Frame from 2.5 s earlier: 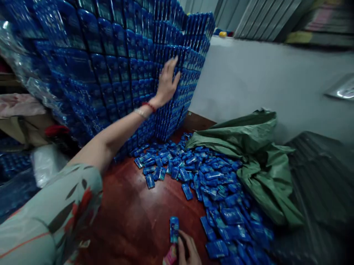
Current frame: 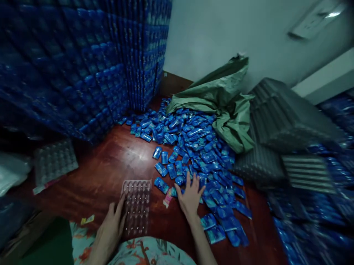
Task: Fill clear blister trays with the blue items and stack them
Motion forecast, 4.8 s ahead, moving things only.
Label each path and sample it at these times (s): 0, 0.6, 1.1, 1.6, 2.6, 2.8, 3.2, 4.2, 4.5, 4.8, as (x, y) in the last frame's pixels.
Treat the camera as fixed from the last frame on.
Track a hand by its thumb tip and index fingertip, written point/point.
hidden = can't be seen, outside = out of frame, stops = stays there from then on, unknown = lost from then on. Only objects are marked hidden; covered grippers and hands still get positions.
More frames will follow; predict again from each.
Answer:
clear blister tray: (136, 208) (164, 212) (166, 215) (171, 218) (168, 214) (168, 222) (151, 217) (152, 208) (146, 208) (146, 208)
small blue item 2: hidden hidden hidden hidden hidden hidden hidden (166, 177) (159, 174) (172, 180)
left hand: (124, 212)/(127, 195) (152, 203)/(154, 187) (173, 208)/(175, 184) (176, 200)/(172, 179) (150, 197)/(154, 185) (164, 237)/(169, 217) (151, 234)/(151, 212) (146, 228)/(147, 207) (134, 185)/(132, 180) (140, 175)/(135, 171)
right hand: (176, 181)/(188, 171) (228, 204)/(240, 196) (205, 178)/(216, 174) (164, 156)/(171, 146) (176, 165)/(173, 162) (178, 187)/(179, 179) (165, 181)/(165, 171) (166, 179)/(167, 174) (160, 178)/(160, 171) (171, 179)/(171, 175)

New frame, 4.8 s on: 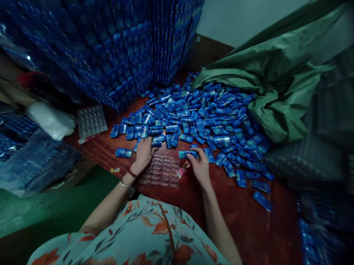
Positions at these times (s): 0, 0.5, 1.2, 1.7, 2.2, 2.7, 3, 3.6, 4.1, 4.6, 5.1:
small blue item 1: (155, 144) (151, 157) (151, 154) (151, 157) (149, 161) (151, 161) (151, 160) (152, 161) (153, 158) (159, 159) hidden
small blue item 2: (188, 155) (167, 159) (169, 159) (170, 160) (167, 162) (167, 163) (176, 157) (176, 162) (177, 157) (169, 160) (167, 159)
left hand: (157, 145)/(153, 141) (150, 159)/(150, 152) (150, 156)/(151, 153) (150, 152)/(150, 148) (149, 162)/(150, 152) (155, 160)/(154, 153) (154, 160)/(155, 154) (150, 163)/(154, 155) (150, 161)/(153, 154) (153, 161)/(157, 156) (152, 159)/(157, 158)
right hand: (187, 153)/(188, 150) (174, 164)/(166, 159) (171, 163)/(167, 153) (183, 152)/(180, 152) (179, 163)/(179, 158) (167, 160)/(168, 154) (181, 151)/(180, 150) (178, 163)/(178, 154) (178, 157)/(178, 158) (170, 161)/(171, 160) (173, 161)/(171, 159)

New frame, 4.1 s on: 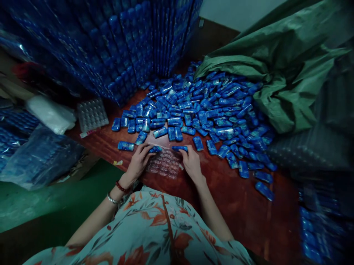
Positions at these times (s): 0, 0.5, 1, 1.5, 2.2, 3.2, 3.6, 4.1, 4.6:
small blue item 2: (180, 149) (171, 151) (170, 150) hidden hidden (167, 147) stops
small blue item 3: hidden hidden hidden hidden hidden (158, 125) (156, 154) (159, 156) hidden
small blue item 4: hidden hidden hidden hidden hidden (177, 136) (173, 155) (168, 155) hidden
left hand: (152, 153)/(155, 147) (155, 154)/(159, 149) (154, 151)/(159, 151) (157, 150)/(159, 151) (157, 150)/(162, 149) (158, 132)/(161, 129) (150, 159)/(155, 154) (154, 162)/(161, 156) (155, 157)/(161, 154)
right hand: (180, 149)/(180, 150) (173, 153)/(173, 153) (175, 153)/(174, 151) (175, 151)/(172, 149) (170, 149)/(168, 150) (175, 139)/(176, 131) (179, 159)/(176, 155) (172, 158)/(165, 154) (167, 157)/(161, 152)

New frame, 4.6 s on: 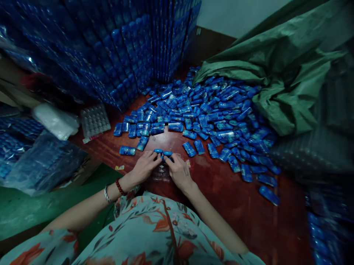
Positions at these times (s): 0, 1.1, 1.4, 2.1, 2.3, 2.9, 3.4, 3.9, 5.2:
small blue item 5: (142, 144) (154, 165) (154, 164) (157, 162) (158, 165) (155, 156) stops
small blue item 6: (189, 149) (175, 164) (169, 164) (167, 162) (169, 162) (167, 161) (164, 159) stops
small blue item 7: (127, 151) (127, 151) (127, 151) (127, 151) (127, 151) (126, 151) (133, 150) (155, 165) (153, 159)
small blue item 8: (199, 147) (199, 147) (199, 147) (199, 147) (199, 147) (199, 147) (200, 147) (190, 159) (161, 163)
left hand: (156, 162)/(163, 159) (149, 168)/(154, 163) (148, 168)/(155, 162) (155, 166)/(164, 164) (152, 166)/(162, 162) (137, 154)/(137, 150) (131, 152)/(127, 151) (148, 167)/(156, 163) (152, 134)/(152, 125)
right hand: (169, 162)/(162, 157) (178, 168)/(174, 162) (178, 168)/(169, 164) (171, 164)/(164, 161) (173, 165)/(165, 159) (163, 169)/(159, 158) (198, 149)/(202, 148) (193, 162)/(190, 157) (163, 134)/(157, 131)

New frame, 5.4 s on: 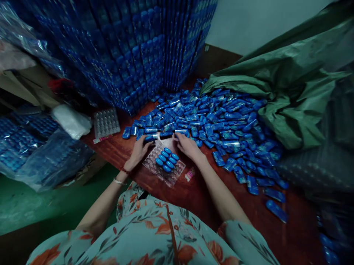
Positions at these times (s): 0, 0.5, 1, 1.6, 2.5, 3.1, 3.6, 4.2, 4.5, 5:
small blue item 9: (150, 138) (155, 167) (159, 171) (164, 168) stops
small blue item 10: (180, 132) (169, 174) (167, 175) (169, 174) (172, 171) stops
small blue item 11: hidden hidden hidden hidden (144, 162) (162, 174) stops
small blue item 12: hidden hidden hidden hidden (198, 176) (171, 177) stops
small blue item 13: hidden hidden hidden hidden (153, 139) (153, 139) (152, 138) (153, 147) (155, 144) (152, 149)
small blue item 14: hidden hidden hidden hidden (183, 139) (183, 139) (183, 139) (190, 157) (188, 155) (190, 159)
left hand: (151, 143)/(151, 140) (149, 170)/(158, 165) (155, 176)/(161, 174) (160, 173)/(168, 168) (141, 163)/(143, 156) (161, 179)/(168, 177) (152, 141)/(149, 138) (149, 148)/(152, 144) (153, 146)/(154, 141) (149, 152)/(151, 143)
right hand: (179, 143)/(175, 136) (173, 182)/(170, 177) (166, 177)/(162, 176) (173, 178)/(167, 172) (197, 177)/(198, 171) (173, 180)/(167, 176) (187, 145)/(188, 139) (193, 159)/(193, 154) (191, 158)/(187, 152) (192, 162)/(192, 154)

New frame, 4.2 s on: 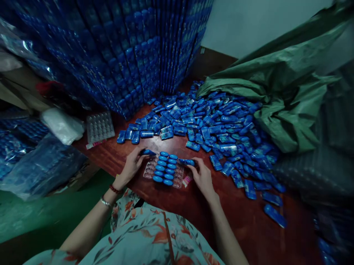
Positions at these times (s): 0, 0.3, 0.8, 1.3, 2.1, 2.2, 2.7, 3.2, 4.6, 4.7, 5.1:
small blue item 14: (188, 162) (185, 160) (187, 164) (183, 162) hidden hidden hidden hidden (177, 158) stops
small blue item 15: hidden hidden hidden hidden hidden hidden hidden hidden (130, 161) (135, 167) (147, 162)
small blue item 16: hidden hidden hidden hidden hidden hidden hidden hidden (190, 153) (197, 157) (180, 165)
left hand: (145, 154)/(147, 149) (149, 151)/(150, 146) (145, 157)/(147, 147) (149, 151)/(153, 147) (151, 155)/(157, 157) (148, 154)/(154, 157) (151, 156)/(155, 158) (149, 154)/(153, 155) (129, 163)/(128, 156) (131, 170)/(130, 165) (140, 165)/(149, 159)
right hand: (190, 164)/(190, 158) (188, 163)/(184, 156) (190, 167)/(189, 158) (186, 164)/(187, 165) (185, 160)/(182, 159) (182, 160)/(179, 159) (179, 157)/(177, 156) (180, 158)/(176, 156) (193, 157)/(191, 151) (199, 161)/(199, 155) (184, 169)/(179, 162)

